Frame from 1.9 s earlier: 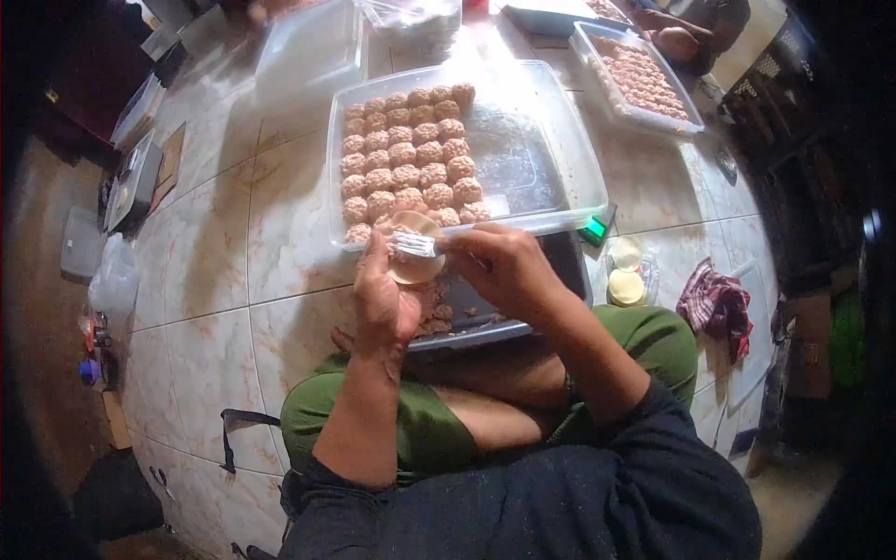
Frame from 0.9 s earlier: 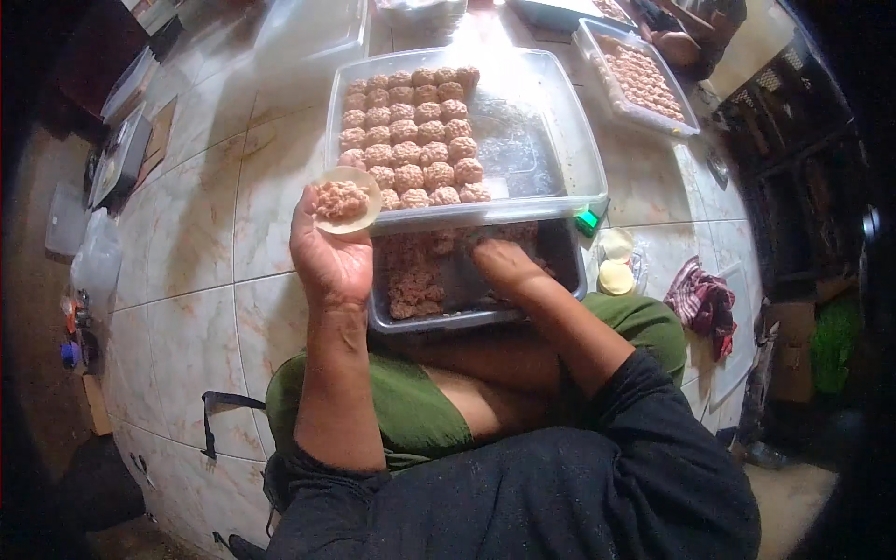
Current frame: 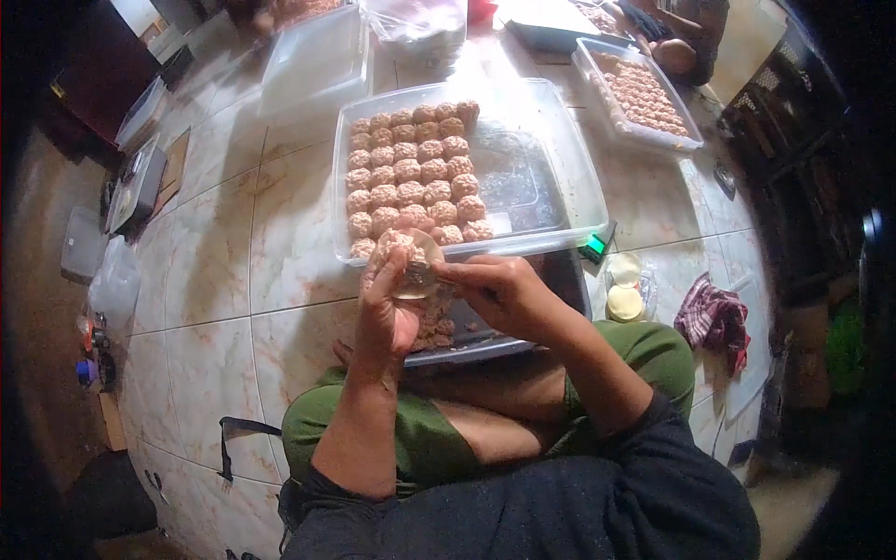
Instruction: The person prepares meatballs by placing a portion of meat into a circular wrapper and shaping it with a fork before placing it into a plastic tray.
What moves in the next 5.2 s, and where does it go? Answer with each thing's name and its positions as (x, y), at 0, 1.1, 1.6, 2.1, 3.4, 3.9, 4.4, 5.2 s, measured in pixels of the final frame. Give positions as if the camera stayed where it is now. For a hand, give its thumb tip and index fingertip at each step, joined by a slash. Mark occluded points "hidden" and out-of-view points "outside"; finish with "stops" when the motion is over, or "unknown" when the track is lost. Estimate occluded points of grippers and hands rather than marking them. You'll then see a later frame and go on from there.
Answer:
metal fork: (437, 269) (473, 251) (466, 249) (452, 275) (461, 267) (445, 275) (447, 269) (428, 281)
meatball in round wrapper: (409, 262) (406, 266) (413, 267) (402, 262) (410, 284) (410, 287) (380, 271) (390, 291)
left hand: (388, 244)/(414, 223) (370, 238)/(411, 225) (373, 239)/(410, 228) (311, 250)/(406, 220) (458, 287)/(396, 208) (464, 293)/(415, 226) (435, 287)/(369, 230) (455, 289)/(354, 214)
right hand: (469, 284)/(443, 264) (496, 262)/(483, 249) (492, 264)/(480, 257) (481, 281)/(470, 268) (453, 289)/(432, 296) (448, 296)/(433, 315) (448, 297)/(447, 326) (440, 308)/(431, 304)

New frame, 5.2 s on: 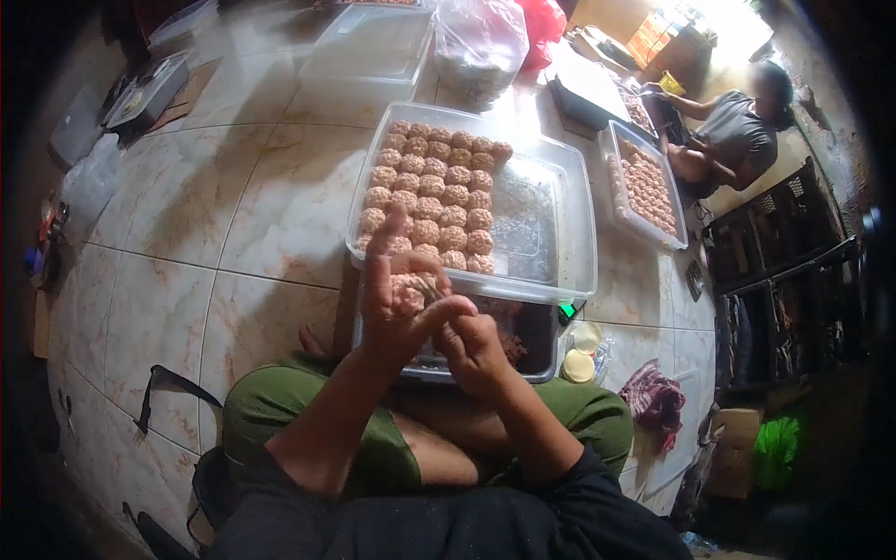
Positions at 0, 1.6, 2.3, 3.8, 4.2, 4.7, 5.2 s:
metal fork: (433, 295) (482, 280) (462, 294) (475, 300) (488, 297) (473, 283) (453, 293)
meatball in round wrapper: (407, 294) (413, 278) (415, 291) (400, 273) (417, 286) (410, 288) (424, 281)
left hand: (473, 310)/(393, 208) (460, 300)/(439, 282) (448, 303)/(432, 283) (430, 274)/(402, 217) (451, 285)/(435, 287) (446, 293)/(429, 284) (447, 283)/(393, 207)
right hand: (438, 324)/(427, 317) (494, 294)/(505, 275) (465, 310)/(474, 291) (500, 325)/(484, 306) (504, 317)/(502, 296) (487, 301)/(486, 287) (471, 302)/(469, 290)

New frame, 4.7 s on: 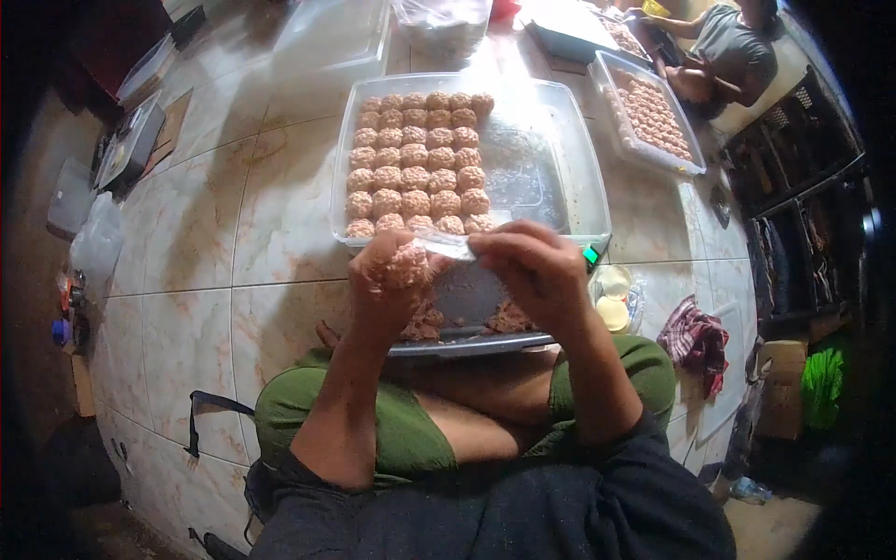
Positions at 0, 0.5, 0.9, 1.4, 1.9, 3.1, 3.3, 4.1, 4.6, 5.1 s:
metal fork: (463, 248) (451, 262) (437, 263) (472, 241) (450, 260) (447, 270) (453, 265) (457, 261) (496, 231) (457, 259)
left hand: (442, 263)/(423, 258) (435, 254)/(367, 188) (442, 269)/(428, 256) (445, 261)/(366, 187) (437, 264)/(426, 243) (439, 265)/(431, 260) (443, 265)/(429, 254) (446, 267)/(423, 220) (457, 266)/(379, 181) (442, 269)/(429, 249)
right hand: (483, 264)/(478, 250) (470, 268)/(465, 256) (463, 274)/(456, 262) (488, 255)/(481, 243) (458, 271)/(454, 255) (466, 278)/(460, 260) (480, 270)/(472, 249) (471, 272)/(465, 256) (506, 244)/(497, 238) (472, 270)/(465, 253)

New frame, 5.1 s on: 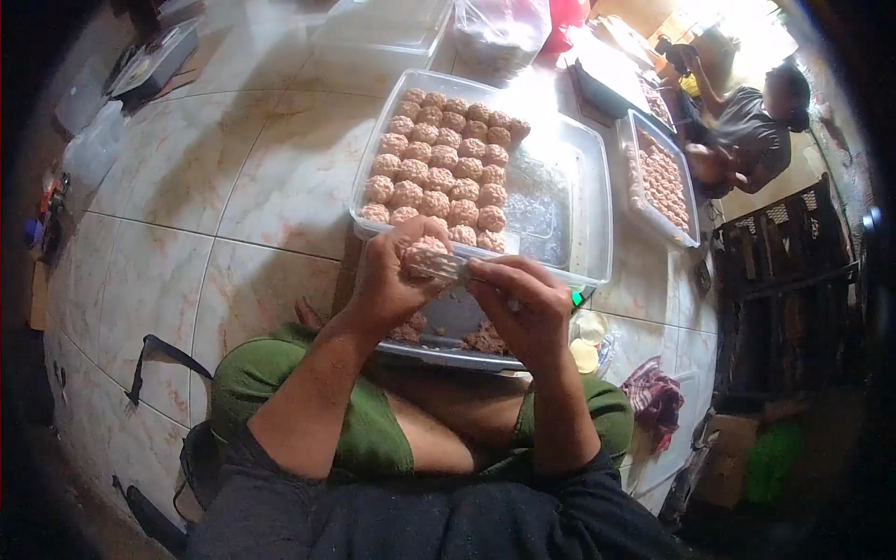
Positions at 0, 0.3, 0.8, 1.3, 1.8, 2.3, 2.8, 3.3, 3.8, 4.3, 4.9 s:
metal fork: (461, 269) (479, 261) (501, 305) (482, 304) (463, 303) stops
meatball in round wrapper: (426, 256) (431, 257) (433, 257) (458, 262) (529, 152) (514, 145) stops
left hand: (452, 274)/(445, 251) (459, 276)/(446, 249) (477, 288)/(424, 168) (487, 346)/(441, 190) (449, 244)/(389, 152) (447, 244)/(389, 157) (455, 250)/(398, 163) (456, 254)/(401, 164) (459, 250)/(401, 162) (462, 252)/(407, 164) (464, 258)/(411, 167)
right hand: (483, 282)/(483, 264) (497, 278)/(497, 261) (512, 315)/(516, 274) (454, 278)/(474, 209) (525, 157)/(543, 134) (519, 162)/(542, 133) (500, 155)/(531, 131) (516, 156)/(543, 135) (548, 162)/(536, 139) (545, 160)/(526, 140) (544, 163)/(545, 133)

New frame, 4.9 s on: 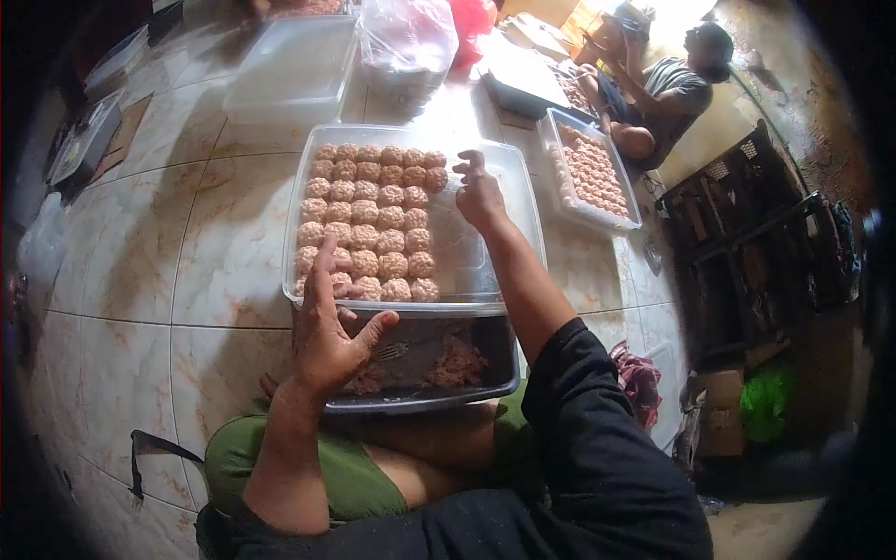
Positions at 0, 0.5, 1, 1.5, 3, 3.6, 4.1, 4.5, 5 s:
meatball in round wrapper: (435, 179) (435, 179) (435, 178) (438, 178) (552, 307) (469, 193) (458, 198) (467, 182) (461, 248)
left hand: (398, 319)/(331, 238) (398, 321)/(336, 241) (394, 321)/(340, 242) (397, 319)/(341, 239) (289, 255)/(273, 235) (247, 235)/(238, 234) (260, 237)/(249, 231) stops
right hand: (467, 188)/(463, 158) (457, 182)/(454, 153) (461, 186)/(438, 154) (461, 187)/(441, 152) (551, 308)/(558, 297) (442, 204)/(467, 165) (443, 198)/(454, 185) (461, 184)/(474, 185) (455, 261)/(454, 254)

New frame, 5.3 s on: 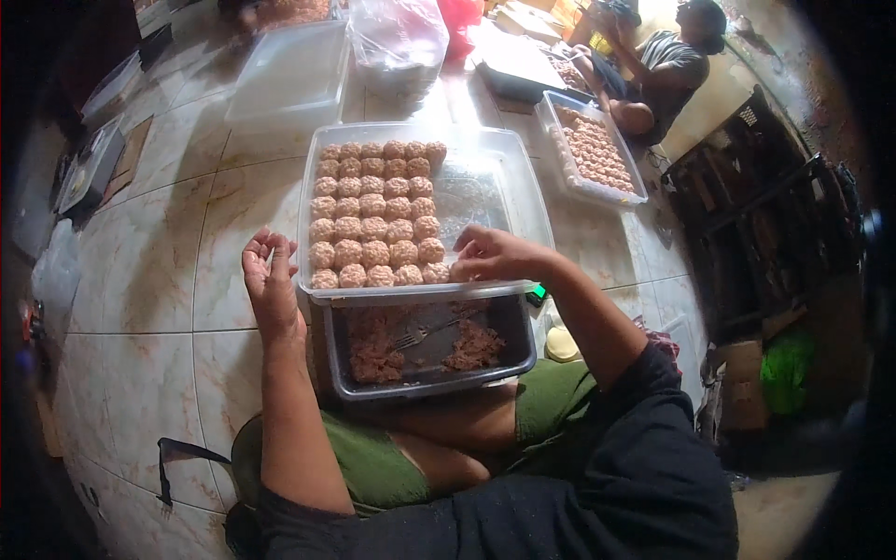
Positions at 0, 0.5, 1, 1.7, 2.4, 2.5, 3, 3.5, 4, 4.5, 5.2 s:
meatball in round wrapper: (435, 151) (435, 151) (440, 154) (545, 180) (539, 257) (538, 267) (540, 270) (541, 266) (586, 229) (456, 251) (449, 247)
left hand: (280, 236)/(270, 230) (282, 236)/(272, 228) (278, 237)/(268, 232) (253, 242)/(246, 240) (260, 250)/(259, 242) (252, 256)/(252, 247) (236, 261)/(250, 249) (249, 255)/(253, 248) (255, 241)/(252, 243) (260, 236)/(261, 238) (257, 233)/(250, 229)
right hand: (464, 262)/(461, 253) (460, 256)/(450, 256) (433, 169)/(454, 138) (541, 191)/(534, 174) (525, 273)/(533, 249) (536, 277)/(545, 245) (573, 274)/(574, 265) (543, 273)/(537, 250) (575, 238)/(576, 222) (454, 242)/(453, 219) (578, 316)/(583, 306)

